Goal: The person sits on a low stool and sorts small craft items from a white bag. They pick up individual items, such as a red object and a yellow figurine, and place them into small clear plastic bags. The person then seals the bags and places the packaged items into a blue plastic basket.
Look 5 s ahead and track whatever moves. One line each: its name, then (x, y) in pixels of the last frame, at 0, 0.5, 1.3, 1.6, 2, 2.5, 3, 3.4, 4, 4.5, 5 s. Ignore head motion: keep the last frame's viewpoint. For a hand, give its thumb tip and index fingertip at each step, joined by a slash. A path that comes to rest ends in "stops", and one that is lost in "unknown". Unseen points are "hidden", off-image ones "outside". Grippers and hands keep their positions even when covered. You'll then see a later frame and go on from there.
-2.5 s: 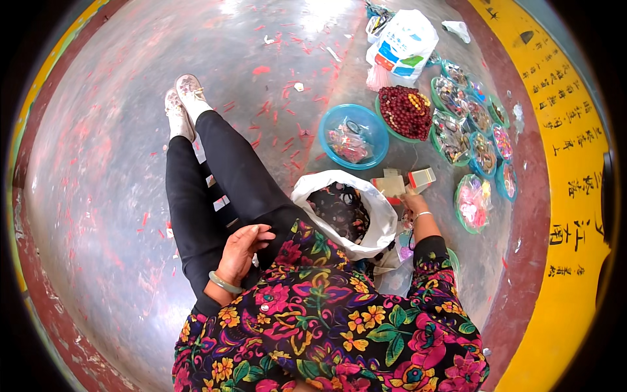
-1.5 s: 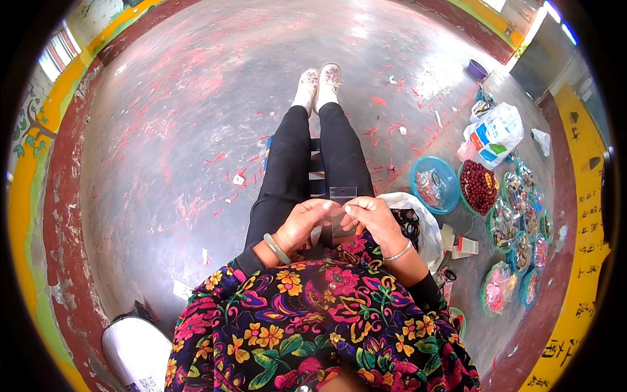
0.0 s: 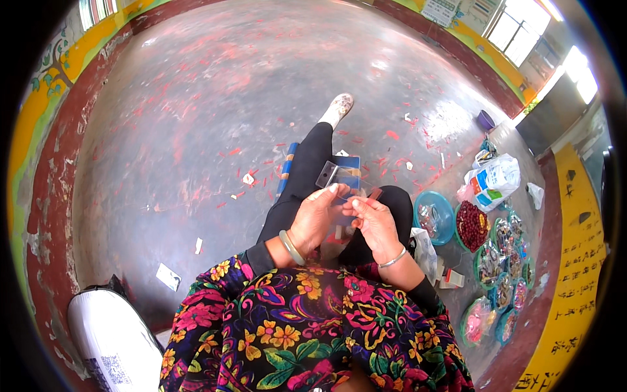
small clear plastic bag with red strip: (345, 194) (374, 169) (355, 156) (338, 158) (331, 161) (335, 122) (341, 126) (337, 125) (336, 128) stops
folding stool with blue straps: (323, 184) (323, 184) (298, 184) (285, 184) (287, 172) stops
left hand: (333, 187)/(345, 188) (275, 163)/(272, 159) (247, 199)/(247, 200) (234, 204)/(232, 201) (234, 202)/(228, 205) (329, 123)/(333, 125) (334, 127)/(337, 129) (331, 126)/(335, 129) (332, 130)/(337, 132) (330, 133)/(332, 135) (330, 136)/(330, 138)
right hand: (357, 202)/(350, 199) (389, 161)/(386, 161) (374, 155)/(370, 158) (357, 154)/(353, 156) (347, 159)/(342, 162) (342, 125)/(339, 130) (345, 136)/(342, 138) (343, 138)/(342, 143) (340, 140)/(342, 143) (339, 140)/(337, 142) (348, 133)/(347, 131)

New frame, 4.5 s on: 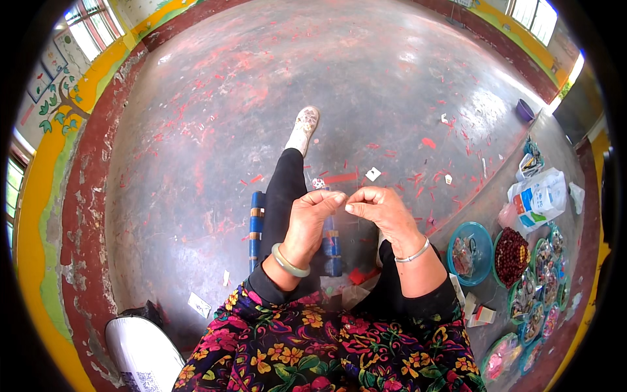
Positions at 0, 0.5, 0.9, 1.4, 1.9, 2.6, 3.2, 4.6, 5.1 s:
small clear plastic bag with red strip: (342, 191) (341, 188) (341, 192) (343, 194) (342, 195) (346, 192) (347, 200) (347, 215) (339, 216)
left hand: (338, 196)/(342, 198) (339, 198)/(339, 201) (338, 199)/(343, 199) (342, 204)/(347, 198) (342, 204)/(345, 196) (337, 203)/(339, 203) (332, 197)/(342, 194) (337, 208)/(338, 208) (338, 218)/(339, 215)
right hand: (349, 206)/(348, 205) (362, 193)/(362, 187) (351, 210)/(348, 209) (352, 210)/(354, 212) (350, 212)/(356, 214) (351, 206)/(352, 206) (350, 213)/(359, 211) (360, 207)/(358, 199) (351, 225)/(349, 221)

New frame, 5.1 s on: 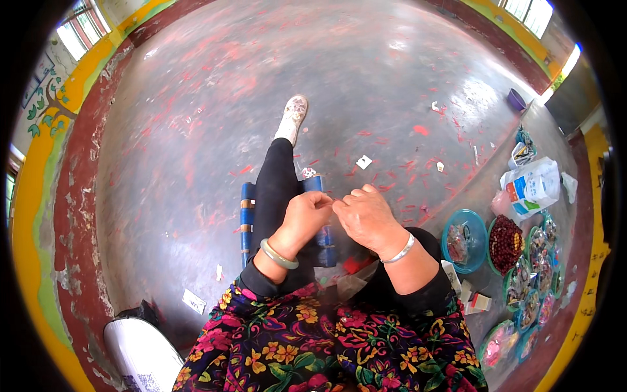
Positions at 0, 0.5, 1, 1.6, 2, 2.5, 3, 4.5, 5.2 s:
small clear plastic bag with red strip: (332, 205) (331, 200) (342, 205) (345, 201) (344, 204) (349, 203) (343, 205) (318, 219) (320, 221)
left hand: (331, 207)/(331, 205) (330, 200)/(339, 199) (342, 206)/(346, 205) (338, 219)/(343, 202) (342, 225)/(350, 216) (340, 227)/(348, 212) (335, 220)/(341, 209) (315, 214)/(321, 211) (319, 217)/(325, 216)
right hand: (344, 214)/(343, 210) (344, 211)/(346, 209) (345, 225)/(351, 232) (349, 202)/(345, 211) (345, 211)/(336, 216) (346, 214)/(343, 222) (352, 208)/(348, 209) (434, 283)/(440, 280) (445, 288)/(447, 287)

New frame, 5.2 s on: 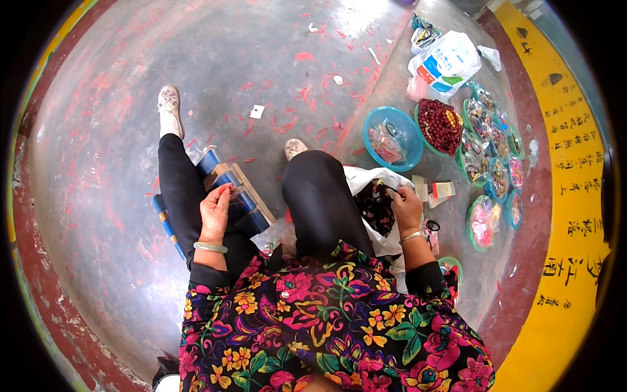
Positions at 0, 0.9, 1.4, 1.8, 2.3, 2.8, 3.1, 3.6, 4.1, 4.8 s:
black hair tie with yellow ornament: (391, 190) (394, 197) (446, 190) (457, 235) (433, 228) stops
black hair tie with small charm: hidden hidden hidden hidden hidden hidden (387, 196) (403, 189) (401, 187) (384, 183)
right hand: (395, 194)/(397, 192) (400, 197)/(398, 193) (460, 199)/(462, 192) (464, 240)/(467, 236) (450, 224)/(449, 222) (379, 206)/(383, 205) (390, 201)/(391, 199) (418, 190)/(408, 186) (409, 189)/(408, 184) (391, 188)/(387, 173)

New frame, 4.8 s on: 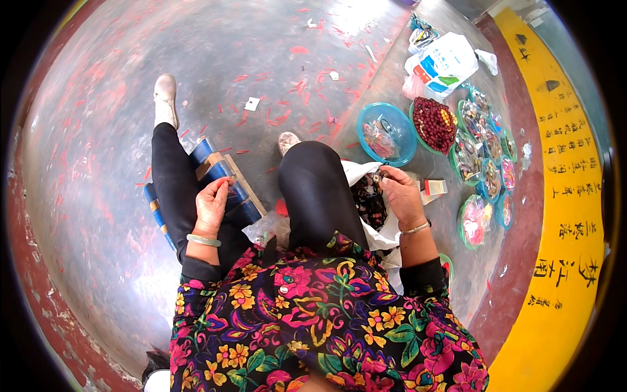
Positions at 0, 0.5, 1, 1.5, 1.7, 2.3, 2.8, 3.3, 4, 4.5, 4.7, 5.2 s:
small clear plastic bag with red strip: (230, 184) (234, 186) (217, 179) (222, 169) (222, 170) (228, 177) (233, 181) (220, 178) (233, 178) (240, 184) stops
black hair tie with small charm: (378, 176) (413, 99) (213, 148) (224, 157) (224, 157) (233, 172) (238, 182) (223, 174) (234, 175) stops
left hand: (226, 184)/(230, 179) (226, 183)/(231, 180) (213, 176)/(219, 172) (223, 165)/(234, 160) (221, 166)/(232, 159) (220, 172)/(235, 163) (227, 176)/(241, 168) (206, 172)/(221, 162) (231, 178)/(238, 166) (247, 186)/(253, 177) (237, 184)/(244, 174) (242, 181)/(246, 173)
right hand: (385, 182)/(382, 167) (421, 88)/(409, 80) (219, 144)/(213, 139) (227, 158)/(218, 148) (230, 157)/(222, 149) (236, 170)/(230, 163) (237, 174)/(237, 171) (229, 169)/(227, 149) (234, 162)/(236, 159) (235, 166)/(235, 165) stops

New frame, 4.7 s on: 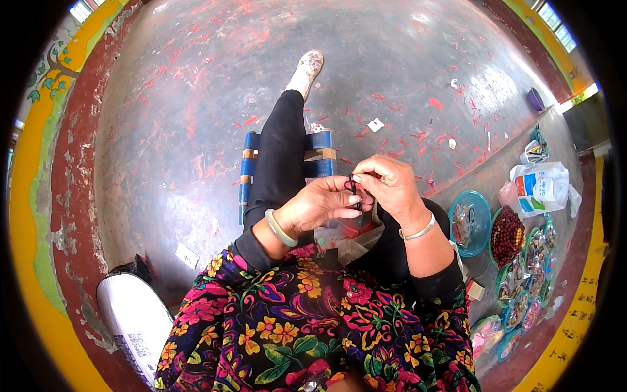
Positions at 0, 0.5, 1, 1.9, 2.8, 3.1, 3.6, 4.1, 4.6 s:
left hand: (354, 194)/(364, 190) (355, 193)/(361, 188) (356, 191)/(363, 188) (355, 190)/(361, 185) (350, 190)/(358, 176) (351, 191)/(362, 180) (344, 177)/(358, 177) (341, 175)/(354, 178) (349, 181)/(360, 186)
right hand: (359, 179)/(359, 175) (359, 177)/(361, 175) (361, 177)/(362, 174) (361, 174)/(362, 170) (359, 191)/(356, 183) (362, 192)/(360, 187) (358, 187)/(358, 183) (357, 188)/(357, 182) (362, 205)/(355, 196)

